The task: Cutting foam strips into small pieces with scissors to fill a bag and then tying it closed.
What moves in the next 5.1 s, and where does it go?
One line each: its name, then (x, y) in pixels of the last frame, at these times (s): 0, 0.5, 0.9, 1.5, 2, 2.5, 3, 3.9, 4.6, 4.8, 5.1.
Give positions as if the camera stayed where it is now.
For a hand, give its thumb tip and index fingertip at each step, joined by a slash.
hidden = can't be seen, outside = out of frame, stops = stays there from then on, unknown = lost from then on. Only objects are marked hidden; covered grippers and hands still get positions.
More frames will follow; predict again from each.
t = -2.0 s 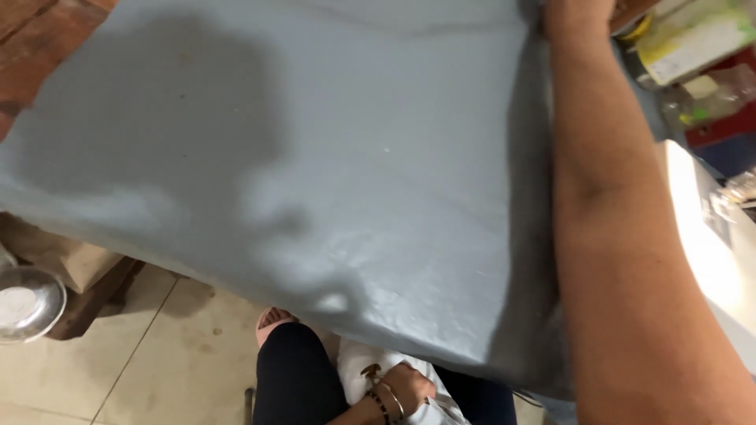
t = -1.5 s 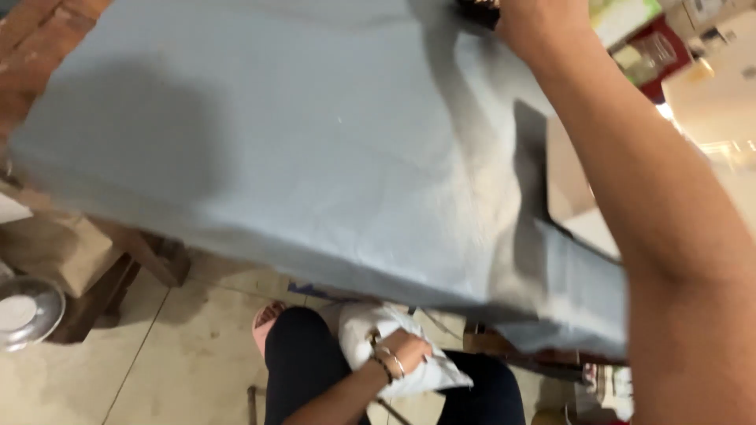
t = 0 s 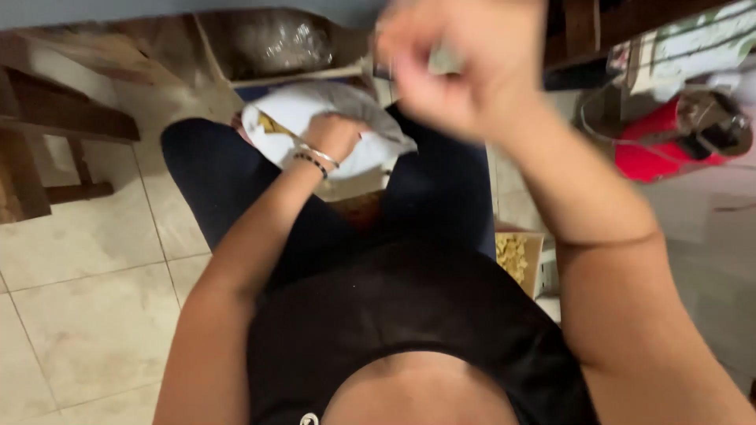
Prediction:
white fabric bag of foam pieces: (321, 132) (325, 127) (321, 126) (320, 127) (325, 131) (327, 137) (332, 134) (372, 160) (368, 151) (358, 150) (356, 150)
sewing pin: hidden (395, 141) (401, 124) (396, 132) (392, 136) (389, 142) hidden hidden hidden hidden hidden
left hand: (360, 139)/(370, 135) (371, 124)/(379, 125) (368, 122)/(378, 120) (372, 127)/(382, 128) (372, 133)/(380, 128) (375, 139)/(382, 140) (377, 141)/(382, 138) (332, 179)/(323, 180) (323, 173)/(330, 173) (297, 155)/(305, 158) (290, 157)/(301, 158)

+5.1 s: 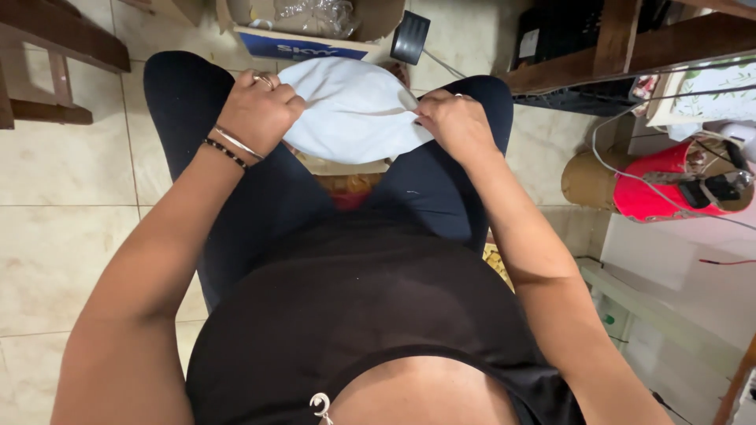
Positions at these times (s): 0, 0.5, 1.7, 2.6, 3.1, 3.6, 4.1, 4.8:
white fabric bag of foam pieces: (351, 112) (337, 108) (348, 112) (351, 111) (344, 128) (359, 126) (357, 124) (350, 121)
left hand: (276, 106)/(289, 109) (289, 98)/(277, 101) (344, 119)/(337, 124) (346, 117)/(348, 114) (352, 116)/(354, 119) (350, 117)/(360, 119) (350, 117)/(359, 117) (345, 117)/(352, 121)
right hand: (418, 120)/(422, 115) (381, 120)/(374, 105) (378, 125)/(385, 124) (376, 119)/(384, 119) (374, 114)/(370, 110) unknown

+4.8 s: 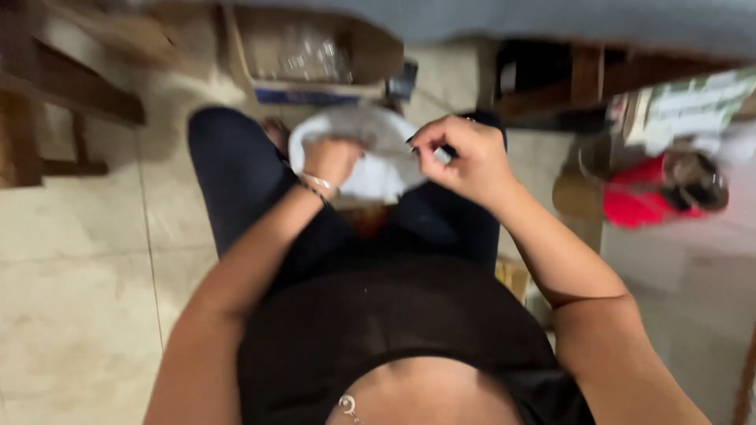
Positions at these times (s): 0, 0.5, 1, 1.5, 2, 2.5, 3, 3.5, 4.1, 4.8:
sewing pin: hidden hidden (388, 167) (377, 157) (374, 154) (371, 158) hidden hidden hidden hidden
left hand: (355, 151)/(362, 153) (356, 150)/(362, 149) (355, 145)/(358, 150) (359, 150)/(356, 154) (357, 154)/(356, 156) (360, 157)/(362, 159) (345, 164)/(348, 148) (308, 154)/(300, 153) (307, 158)/(309, 157) (324, 149)/(321, 161)
right hand: (421, 143)/(419, 141) (494, 192)/(490, 189) (399, 174)/(395, 170) (380, 163)/(384, 163) (381, 159)/(380, 156) (377, 162)/(380, 163) (392, 157)/(393, 148) (399, 152)/(404, 152) (397, 152)/(399, 152) (405, 153)/(404, 155)

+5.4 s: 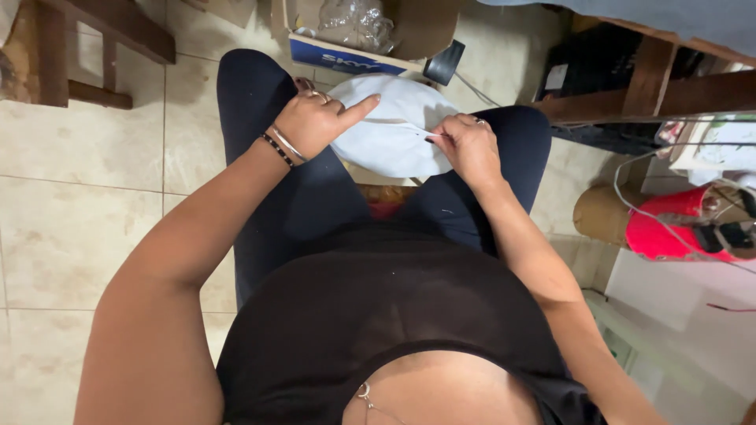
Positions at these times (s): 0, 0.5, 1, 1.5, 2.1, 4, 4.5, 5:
sewing pin: hidden hidden hidden hidden hidden hidden (357, 152) (361, 122)
left hand: (338, 107)/(361, 106) (352, 112)/(344, 120) (344, 137)/(350, 103) (352, 119)/(356, 98) (351, 112)/(355, 101) (343, 112)/(346, 102) (353, 111)/(354, 99) (346, 109)/(349, 100)
right hand: (431, 138)/(437, 138) (370, 150)/(368, 106) (382, 126)/(376, 128) (382, 125)/(379, 126) outside outside (367, 162)/(364, 156) (367, 129)/(364, 126)

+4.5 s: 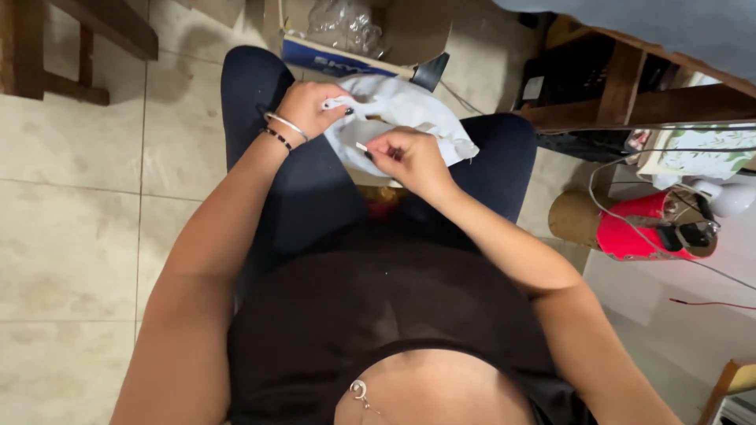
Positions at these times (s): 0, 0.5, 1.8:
sewing pin: (361, 146) (362, 118) (366, 124)
left hand: (351, 109)/(352, 97) (345, 106)/(348, 98) (347, 123)/(354, 115)
right hand: (370, 156)/(368, 150) (367, 125)/(365, 122) (364, 129)/(374, 117)

